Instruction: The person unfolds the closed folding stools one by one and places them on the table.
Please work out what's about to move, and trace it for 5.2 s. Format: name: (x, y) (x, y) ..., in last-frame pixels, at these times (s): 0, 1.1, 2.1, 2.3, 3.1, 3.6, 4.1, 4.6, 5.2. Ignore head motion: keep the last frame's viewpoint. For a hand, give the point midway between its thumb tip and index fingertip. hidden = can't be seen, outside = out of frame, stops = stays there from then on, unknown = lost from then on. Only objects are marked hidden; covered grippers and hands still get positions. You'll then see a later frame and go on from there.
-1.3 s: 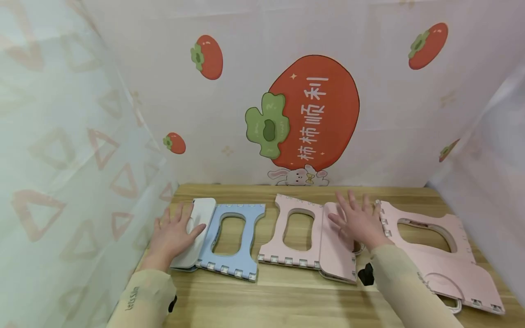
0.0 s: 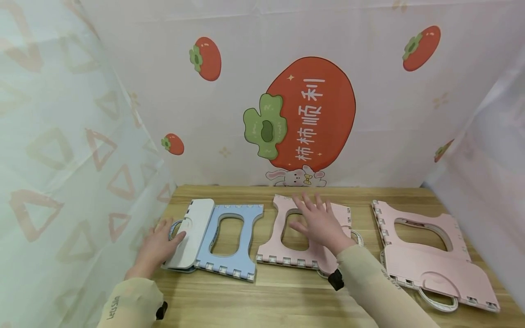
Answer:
left hand: (172, 226) (173, 232) (173, 233) (173, 233) (172, 232) (163, 227) (158, 230) (160, 231) (167, 232)
right hand: (287, 210) (246, 236) (227, 258) (226, 262) (223, 268) stops

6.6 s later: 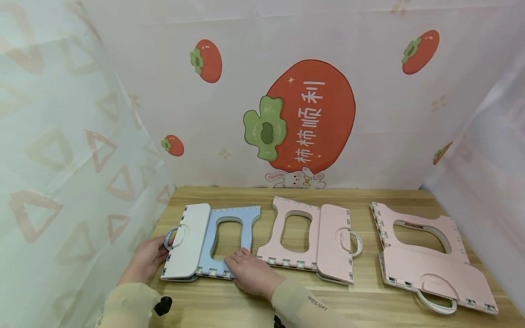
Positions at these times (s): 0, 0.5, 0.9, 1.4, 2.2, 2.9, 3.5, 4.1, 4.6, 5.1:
blue and white folding stool: (209, 241) (207, 240) (207, 239) (206, 238) (206, 236) (205, 235) (206, 233) (207, 232) stops
left hand: (166, 240) (158, 237) (157, 235) (155, 231) (155, 226) (153, 223) (154, 221) (156, 217) (157, 215) (159, 211)

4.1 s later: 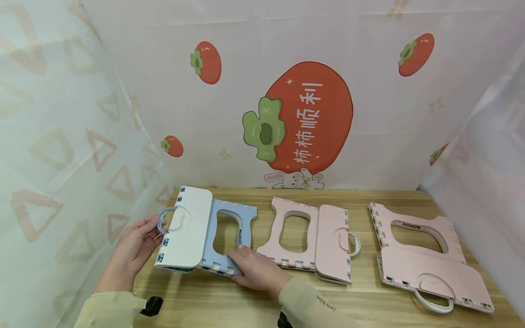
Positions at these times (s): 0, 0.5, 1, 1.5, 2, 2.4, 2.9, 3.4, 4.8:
blue and white folding stool: (206, 231) (206, 230) (207, 228) (207, 226) (208, 225) (209, 223) (211, 221) (213, 219) (217, 218)
left hand: (155, 217) (157, 215) (158, 211) (158, 207) (161, 206) (163, 201) (168, 197) (175, 193) (188, 186)

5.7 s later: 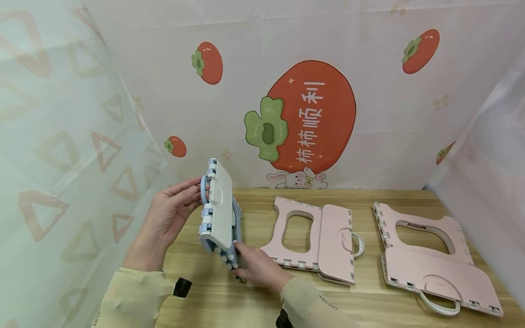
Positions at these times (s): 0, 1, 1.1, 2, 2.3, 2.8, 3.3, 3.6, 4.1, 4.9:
left hand: (195, 184) (203, 181) (204, 180) (202, 182) (197, 191) (199, 215) (210, 234) (215, 241) (221, 247) (224, 249)

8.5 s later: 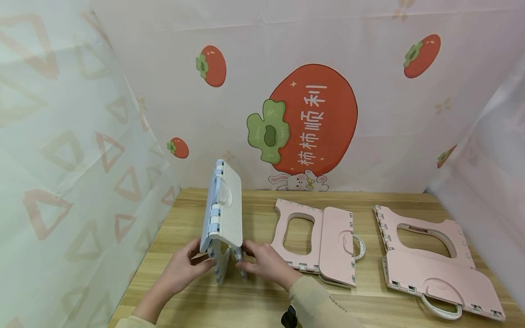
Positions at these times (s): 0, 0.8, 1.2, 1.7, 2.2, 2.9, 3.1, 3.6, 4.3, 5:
left hand: (209, 251) (206, 251) (204, 251) (203, 251) (201, 251) (200, 251) (199, 251) (197, 251) (194, 250) (192, 250)

